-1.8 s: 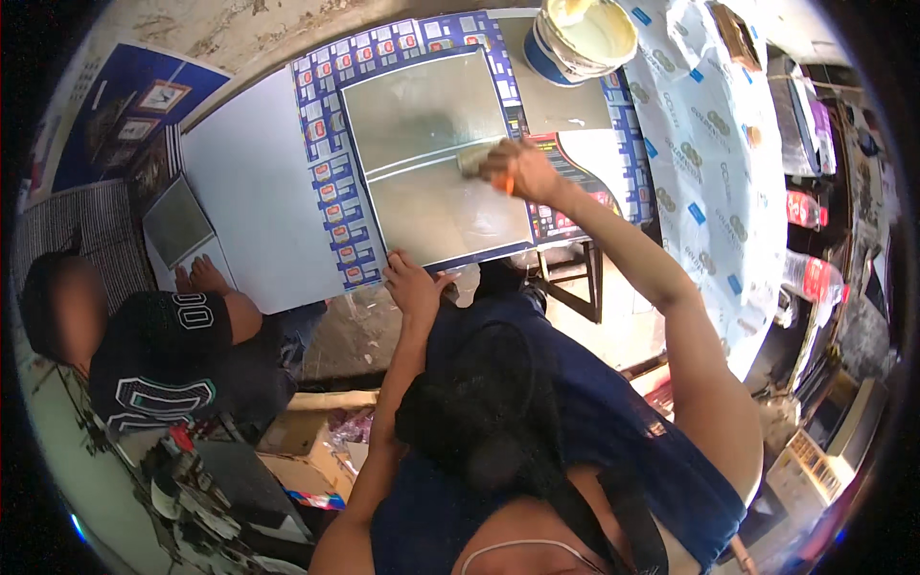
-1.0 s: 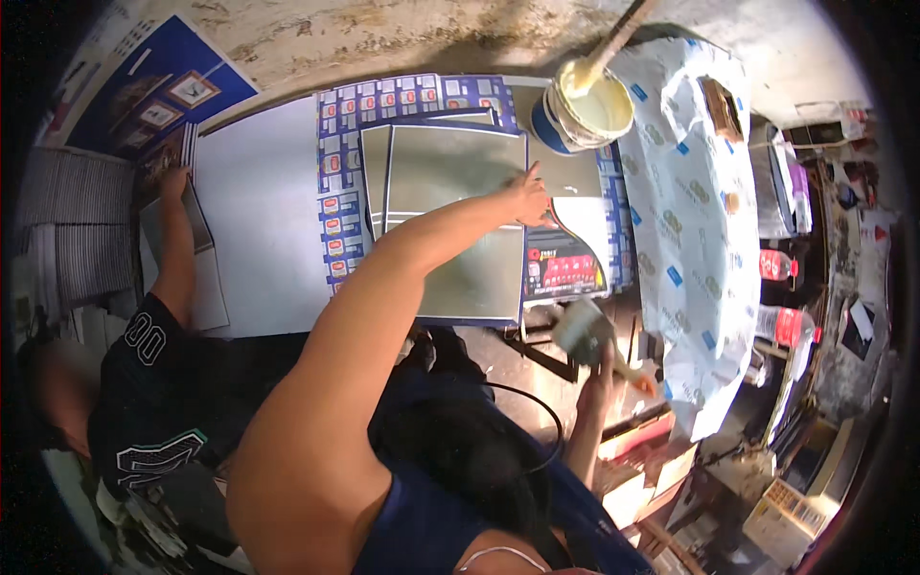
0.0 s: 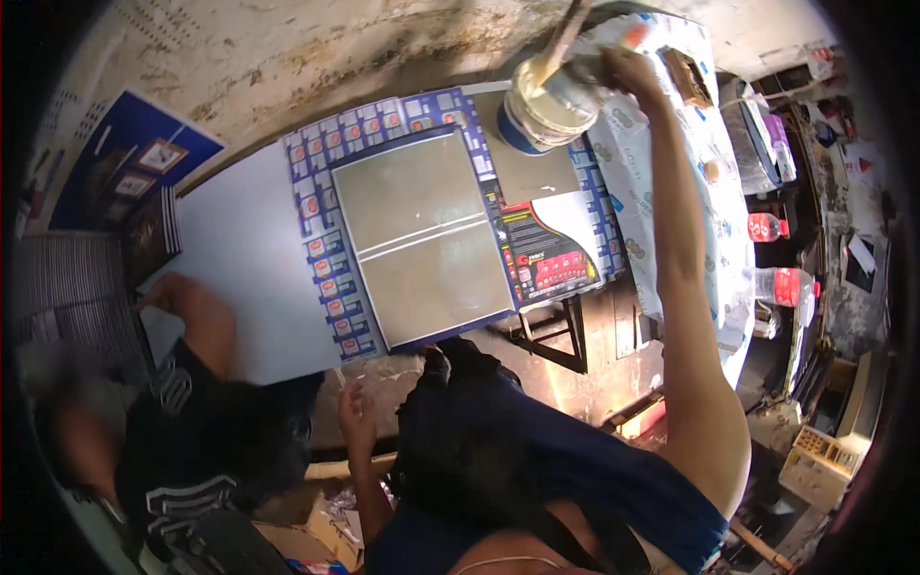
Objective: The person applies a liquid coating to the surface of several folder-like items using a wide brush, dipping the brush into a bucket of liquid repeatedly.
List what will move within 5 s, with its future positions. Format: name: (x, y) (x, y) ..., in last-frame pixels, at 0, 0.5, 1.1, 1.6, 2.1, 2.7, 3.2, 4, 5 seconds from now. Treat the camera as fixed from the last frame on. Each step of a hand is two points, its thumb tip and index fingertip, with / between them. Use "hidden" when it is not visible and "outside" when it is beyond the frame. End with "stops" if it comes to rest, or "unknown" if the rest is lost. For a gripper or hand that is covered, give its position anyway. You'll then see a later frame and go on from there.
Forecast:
wide brush with orange handle: (601, 66) (399, 293) (388, 313) (410, 308) (414, 318) (406, 372) (421, 378) (508, 325) (458, 307)
left hand: (367, 383)/(356, 372) (402, 168)/(383, 171) (408, 165)/(388, 161) (414, 165)/(394, 156) (422, 175)/(398, 166) (417, 171)/(392, 162) (415, 175)/(393, 171) (410, 369)/(393, 342) (419, 372)/(394, 342)
right hand: (594, 46)/(596, 62) (415, 303)/(398, 291) (391, 312)/(375, 299) (414, 316)/(396, 304) (422, 339)/(406, 323) (407, 367)/(393, 357) (432, 369)/(417, 361) (498, 314)/(507, 322) (471, 318)/(464, 313)

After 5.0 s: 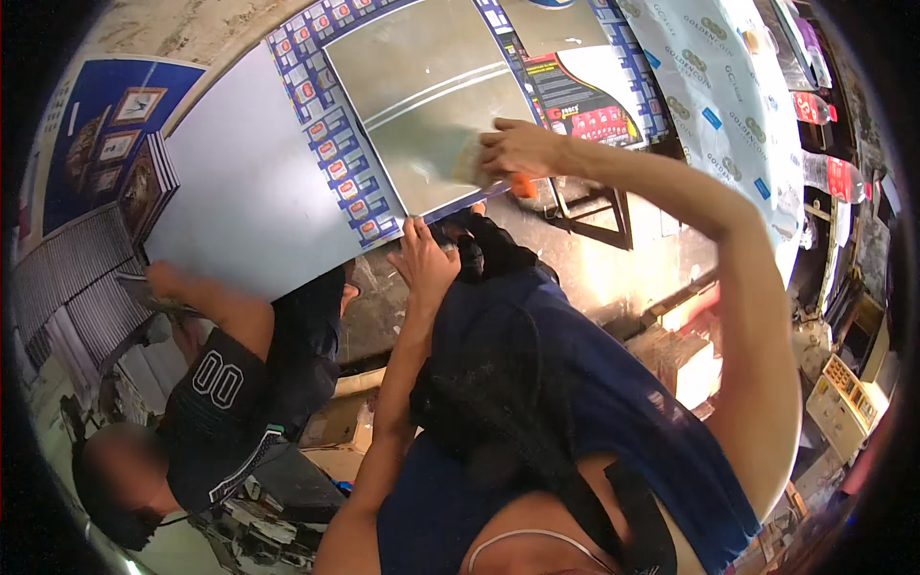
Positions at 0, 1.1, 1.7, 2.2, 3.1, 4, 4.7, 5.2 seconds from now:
wide brush with orange handle: (486, 165) (663, 208) (668, 150) (464, 7) (695, 17) outside outside outside
grey folder cover with blue edges: (436, 95) (440, 94) (426, 99) (415, 108) (303, 198) (190, 245) stops
left hand: (449, 248)/(416, 217) (410, 193)/(401, 189) (350, 122)/(347, 135) (341, 139)/(339, 150) (252, 224)/(255, 229) (404, 299)/(390, 299) (460, 183)/(406, 164) (462, 171)/(403, 164)
right hand: (503, 176)/(494, 172) (662, 197)/(664, 200) (667, 139)/(668, 138) (439, 3)/(447, 4) (705, 11)/(697, 10) outside outside outside

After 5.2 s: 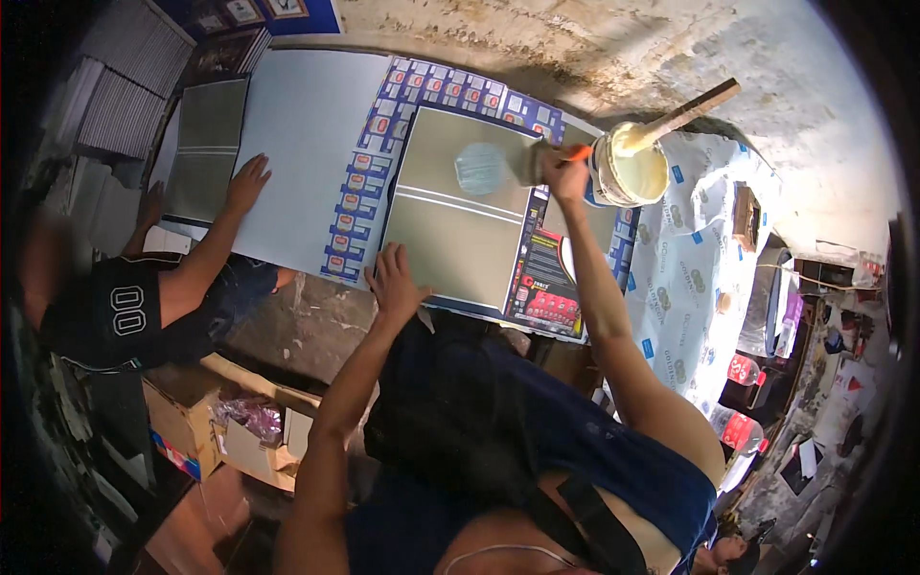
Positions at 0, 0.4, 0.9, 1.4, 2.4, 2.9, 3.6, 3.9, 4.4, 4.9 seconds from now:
wide brush with orange handle: (553, 158) (597, 215) (632, 270) (574, 201) (436, 173) (454, 110) (512, 134) (570, 139) (535, 199) (554, 157)
left hand: (432, 276)/(396, 239) (427, 71)/(413, 83) (455, 77)/(432, 82) (447, 220)/(415, 183) (451, 299)/(406, 257) unknown
right hand: (541, 150)/(549, 148) (624, 230)/(616, 215) (647, 290)/(643, 274) (580, 195)/(576, 179) (439, 166)/(426, 159) (452, 110)/(444, 104) (502, 131)/(509, 119) (560, 129)/(563, 131) (528, 192)/(535, 188) (544, 157)/(549, 147)

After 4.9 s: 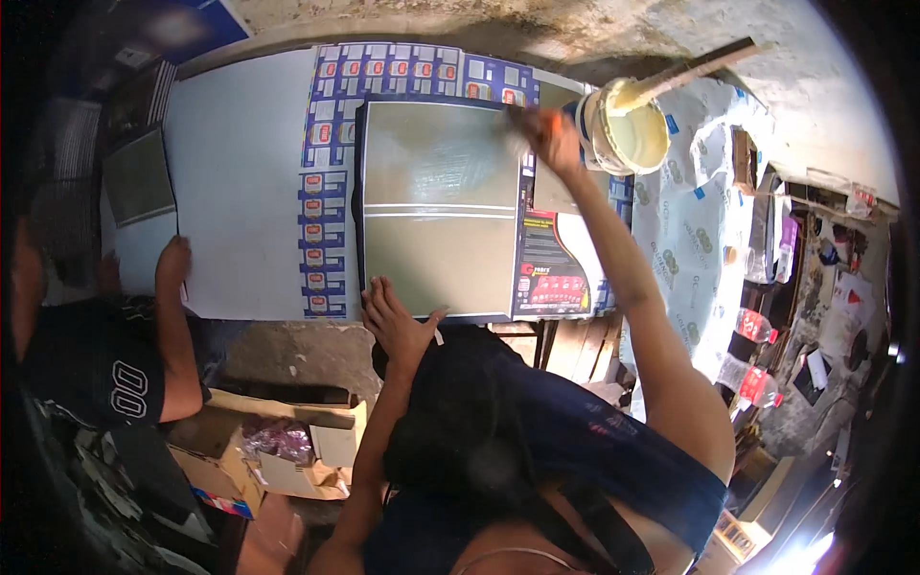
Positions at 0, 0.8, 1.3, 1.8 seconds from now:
wide brush with orange handle: (535, 125) (425, 75) (386, 124) (482, 149)
right hand: (523, 127)/(527, 115) (416, 91)/(422, 82) (396, 133)/(391, 124) (477, 164)/(482, 147)

